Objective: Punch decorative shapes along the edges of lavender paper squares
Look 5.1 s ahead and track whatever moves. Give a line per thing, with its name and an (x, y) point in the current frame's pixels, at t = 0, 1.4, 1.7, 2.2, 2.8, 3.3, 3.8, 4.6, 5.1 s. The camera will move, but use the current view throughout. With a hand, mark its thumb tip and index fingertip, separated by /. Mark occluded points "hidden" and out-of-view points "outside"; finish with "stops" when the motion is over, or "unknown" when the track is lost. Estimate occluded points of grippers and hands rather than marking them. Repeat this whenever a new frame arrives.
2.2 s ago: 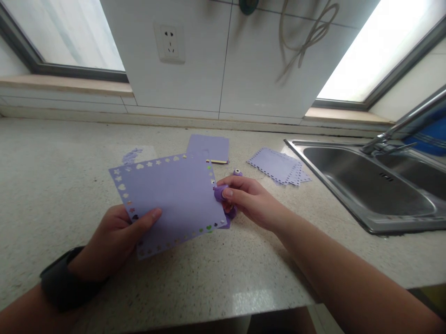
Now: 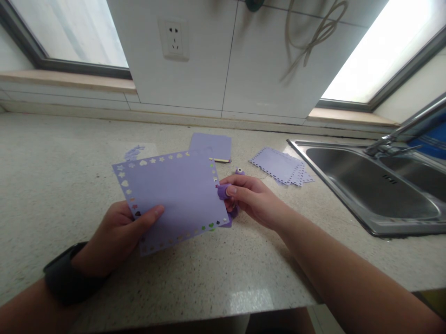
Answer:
right hand: (224, 188)/(219, 194) (222, 191)/(218, 189) (222, 193)/(218, 189) (222, 194)/(221, 188) (222, 194)/(217, 190) (222, 193)/(216, 189) (222, 194)/(216, 190) (219, 202)/(214, 197) (221, 207)/(217, 203)

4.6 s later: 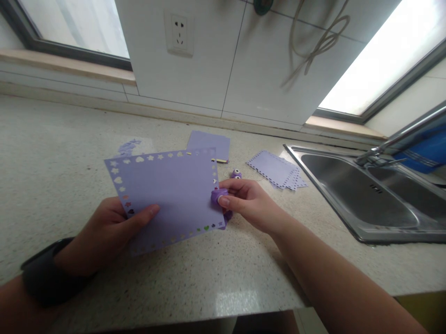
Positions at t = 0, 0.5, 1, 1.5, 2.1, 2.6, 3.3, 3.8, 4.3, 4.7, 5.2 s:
right hand: (216, 202)/(210, 197) (217, 207)/(213, 203) (218, 211)/(214, 205) (220, 203)/(216, 201) (220, 202)/(216, 201) (223, 197)/(217, 197) (221, 199)/(216, 197) (221, 194)/(218, 192) (222, 191)/(221, 187) (221, 195)/(218, 189) (221, 199)/(217, 190)

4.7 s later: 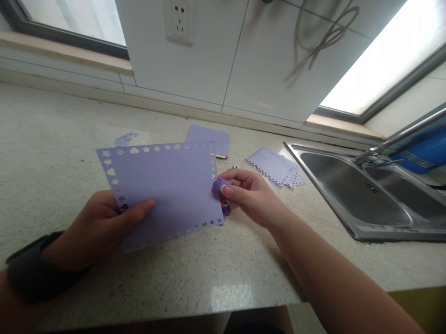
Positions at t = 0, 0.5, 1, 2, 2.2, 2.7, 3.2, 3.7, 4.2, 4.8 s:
lavender paper square with punched border: (163, 192) (162, 191) (163, 191) (164, 193) (164, 193) (156, 180) (139, 159) (134, 163) (135, 174) (73, 202)
small purple craft punch: (220, 187) (220, 191) (220, 192) (220, 192) (220, 192) (229, 176) (221, 180) (220, 183) (220, 183) hidden
left hand: (152, 204)/(154, 206) (152, 205)/(154, 203) (152, 204)/(154, 201) (153, 205)/(152, 205) (153, 204)/(153, 204) (152, 193)/(153, 195) (146, 179)/(140, 177) (132, 178)/(133, 171) (123, 182)/(130, 176) (50, 217)/(73, 206)
right hand: (220, 191)/(217, 184) (220, 195)/(216, 185) (219, 195)/(213, 188) (220, 192)/(214, 191) (220, 193)/(213, 191) (225, 175)/(222, 173) (218, 176)/(218, 180) (233, 162)/(227, 160) (245, 172)/(246, 154) (199, 196)/(199, 180)

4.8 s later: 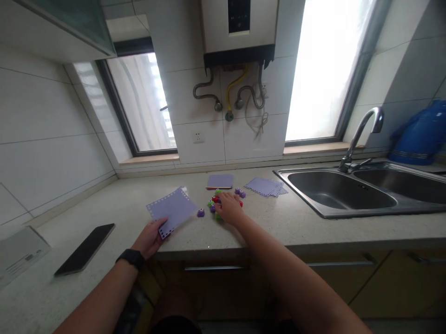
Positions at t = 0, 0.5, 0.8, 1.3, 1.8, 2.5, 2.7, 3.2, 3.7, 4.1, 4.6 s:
lavender paper square with punched border: (172, 211) (162, 219) (171, 224) (208, 185) (220, 193) (210, 200) stops
small purple craft punch: (201, 213) (200, 214) (205, 205) (236, 174) (243, 178) (242, 180) (241, 181) stops
left hand: (168, 214)/(171, 214) (159, 229)/(160, 225) (166, 229)/(168, 228) (205, 188)/(206, 189) (216, 194)/(216, 192) (209, 200)/(212, 194) stops
right hand: (216, 204)/(216, 198) (203, 215)/(198, 211) (207, 211)/(205, 206) (236, 171)/(238, 173) (241, 181)/(243, 174) (241, 188)/(243, 173) (241, 189)/(241, 174) (240, 190)/(239, 175) stops

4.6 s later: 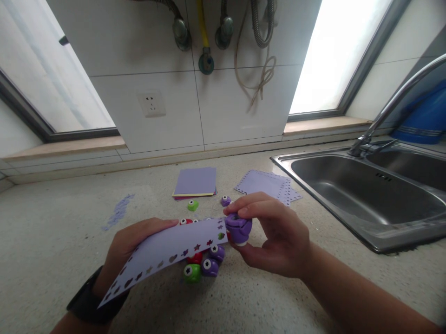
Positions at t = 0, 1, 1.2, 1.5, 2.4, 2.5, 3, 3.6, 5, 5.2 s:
lavender paper square with punched border: (169, 249) (165, 251) (162, 250) (164, 239) (170, 220) (170, 216) stops
small purple craft punch: (238, 229) (231, 224) (229, 223) (224, 219) (224, 218) (225, 217) stops
right hand: (236, 247)/(238, 215) (231, 242)/(227, 213) (229, 241)/(224, 213) (222, 240)/(218, 211) (222, 232)/(219, 212) (222, 228)/(219, 212) (221, 221)/(218, 209) (225, 213)/(220, 208) (223, 215)/(219, 208) (222, 217)/(218, 209)

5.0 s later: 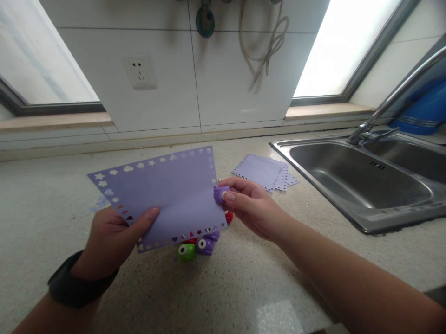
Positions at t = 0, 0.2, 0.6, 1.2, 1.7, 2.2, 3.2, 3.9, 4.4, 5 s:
lavender paper square with punched border: (166, 195) (166, 196) (167, 197) (167, 200) (167, 202) (168, 203) (167, 196) (160, 181) (158, 177) (161, 177)
small purple craft punch: (221, 195) (220, 196) (219, 197) (220, 201) (221, 205) (221, 208) (224, 195) (224, 190) (221, 201) (218, 205)
left hand: (154, 210)/(157, 212) (153, 210)/(156, 215) (155, 211)/(154, 220) (148, 212)/(157, 211) (153, 212)/(157, 216) (155, 214)/(158, 216) (153, 210)/(156, 212) (148, 190)/(153, 184) (150, 187)/(155, 184) (150, 186)/(156, 182)
right hand: (221, 195)/(217, 189) (220, 197)/(215, 190) (218, 202)/(214, 193) (216, 211)/(216, 197) (216, 217)/(220, 202) (216, 222)/(221, 204) (220, 196)/(218, 190) (220, 188)/(220, 190) (222, 198)/(224, 202) (216, 204)/(220, 205)

